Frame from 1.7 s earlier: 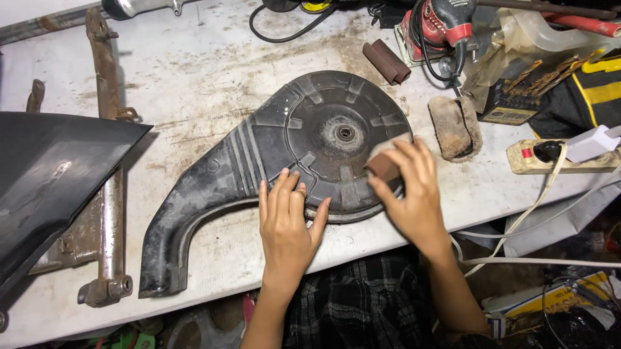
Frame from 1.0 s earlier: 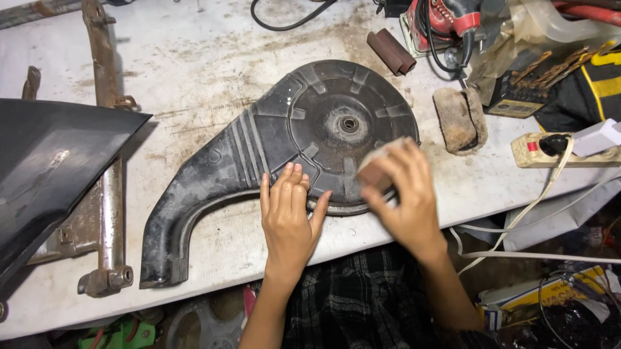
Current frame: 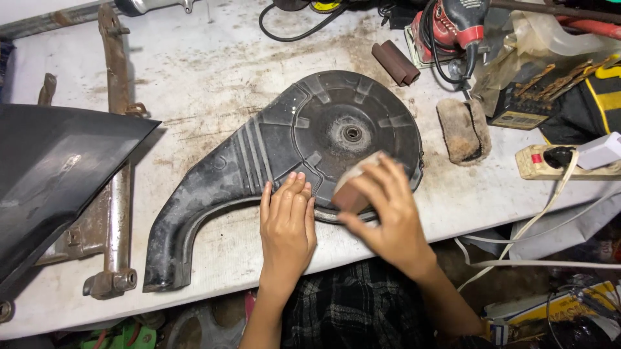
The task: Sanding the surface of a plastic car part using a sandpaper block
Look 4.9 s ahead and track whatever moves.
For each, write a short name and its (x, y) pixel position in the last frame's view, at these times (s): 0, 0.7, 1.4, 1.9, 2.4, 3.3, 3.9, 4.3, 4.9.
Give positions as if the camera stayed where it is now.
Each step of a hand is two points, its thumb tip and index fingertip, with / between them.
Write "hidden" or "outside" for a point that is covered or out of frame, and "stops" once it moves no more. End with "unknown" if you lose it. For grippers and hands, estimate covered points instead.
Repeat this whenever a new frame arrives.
brown sandpaper block: (355, 189) (388, 160) (374, 170) (382, 164) (356, 194) (368, 183) (389, 155) (390, 159) (360, 198)
right hand: (340, 213)/(353, 176) (365, 181)/(380, 152) (354, 200)/(366, 165) (363, 186)/(374, 155) (340, 221)/(350, 181) (353, 203)/(363, 168) (365, 177)/(379, 148) (369, 179)/(383, 150) (343, 225)/(353, 185)

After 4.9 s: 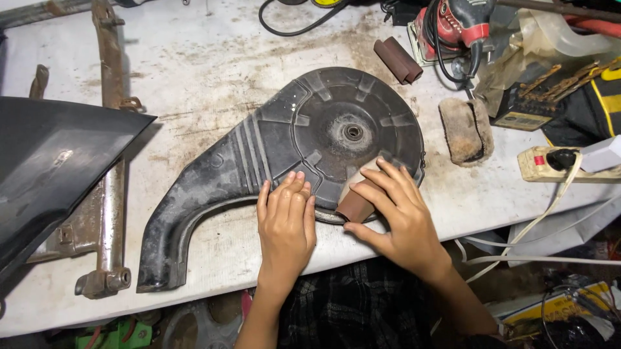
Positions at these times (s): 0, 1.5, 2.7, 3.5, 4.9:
brown sandpaper block: (360, 198) (395, 162) (394, 160) (391, 161) (373, 178)
right hand: (342, 224)/(354, 184) (372, 180)/(386, 151) (370, 185)/(386, 153) (367, 186)/(383, 152) (352, 202)/(369, 167)

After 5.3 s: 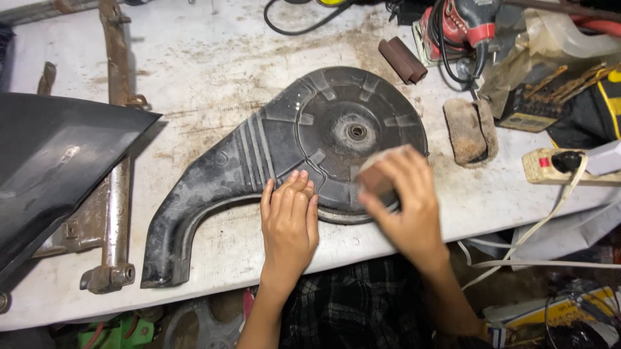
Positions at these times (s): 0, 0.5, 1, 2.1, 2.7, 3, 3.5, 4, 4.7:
brown sandpaper block: (379, 174) (357, 198) (363, 195) (370, 182) (390, 162) (365, 194) (387, 178) (408, 163) (370, 199)
right hand: (355, 198)/(374, 165) (340, 225)/(355, 182) (348, 218)/(361, 178) (352, 206)/(368, 170) (366, 187)/(381, 154) (349, 217)/(360, 177) (366, 203)/(383, 168) (384, 185)/(401, 155) (353, 223)/(367, 184)

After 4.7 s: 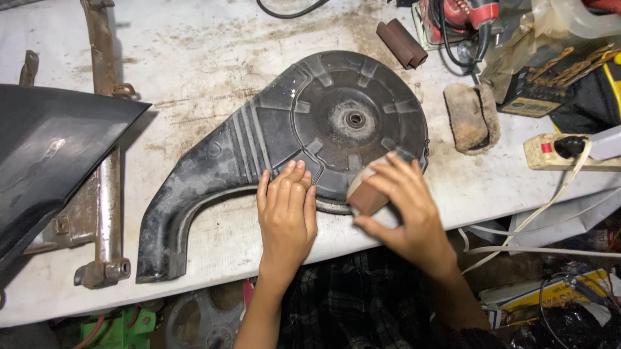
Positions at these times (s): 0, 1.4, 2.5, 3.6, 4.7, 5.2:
brown sandpaper block: (370, 191) (420, 156) (375, 195) (383, 158) (400, 130) (404, 134)
right hand: (353, 215)/(367, 175) (389, 176)/(410, 146) (358, 218)/(372, 179) (361, 182)/(382, 137) (375, 153)/(396, 114) (383, 157)/(403, 118)

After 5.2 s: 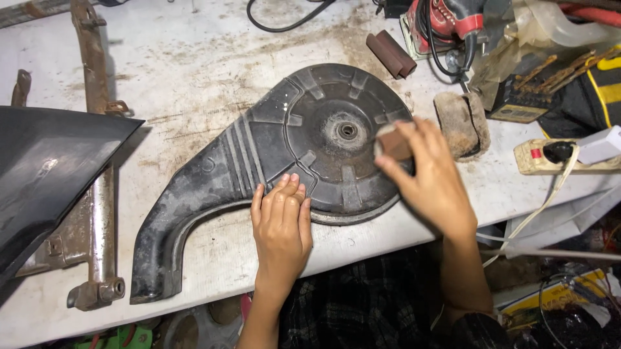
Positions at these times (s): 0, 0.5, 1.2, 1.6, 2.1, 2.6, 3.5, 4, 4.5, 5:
brown sandpaper block: (395, 142) (385, 155) (393, 161) (374, 186) (386, 173) (408, 164) (412, 174) (394, 166) (377, 164) (361, 169)
right hand: (375, 165)/(393, 126) (370, 179)/(383, 139) (374, 185)/(390, 144) (360, 212)/(374, 164) (368, 197)/(388, 156) (387, 184)/(409, 150) (384, 192)/(408, 161) (370, 189)/(392, 155) (361, 187)/(374, 146) (349, 191)/(361, 152)

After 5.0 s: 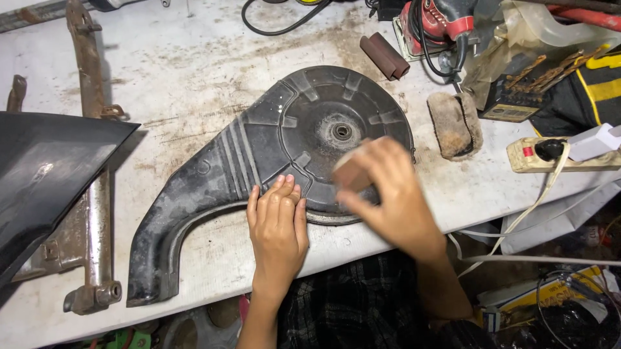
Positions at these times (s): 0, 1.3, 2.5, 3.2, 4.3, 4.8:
brown sandpaper block: (354, 171) (353, 158) (365, 172) (349, 197) (341, 208) (353, 165)
left hand: (301, 201)/(301, 191) (304, 200)/(301, 193) (305, 202)/(303, 194) (301, 202)/(302, 191) (268, 182)/(235, 167) (270, 182)/(197, 160)
right hand: (343, 192)/(355, 154) (330, 185)/(346, 146) (343, 195)/(357, 161) (336, 222)/(348, 185) (323, 231)/(337, 191) (332, 190)/(348, 155)

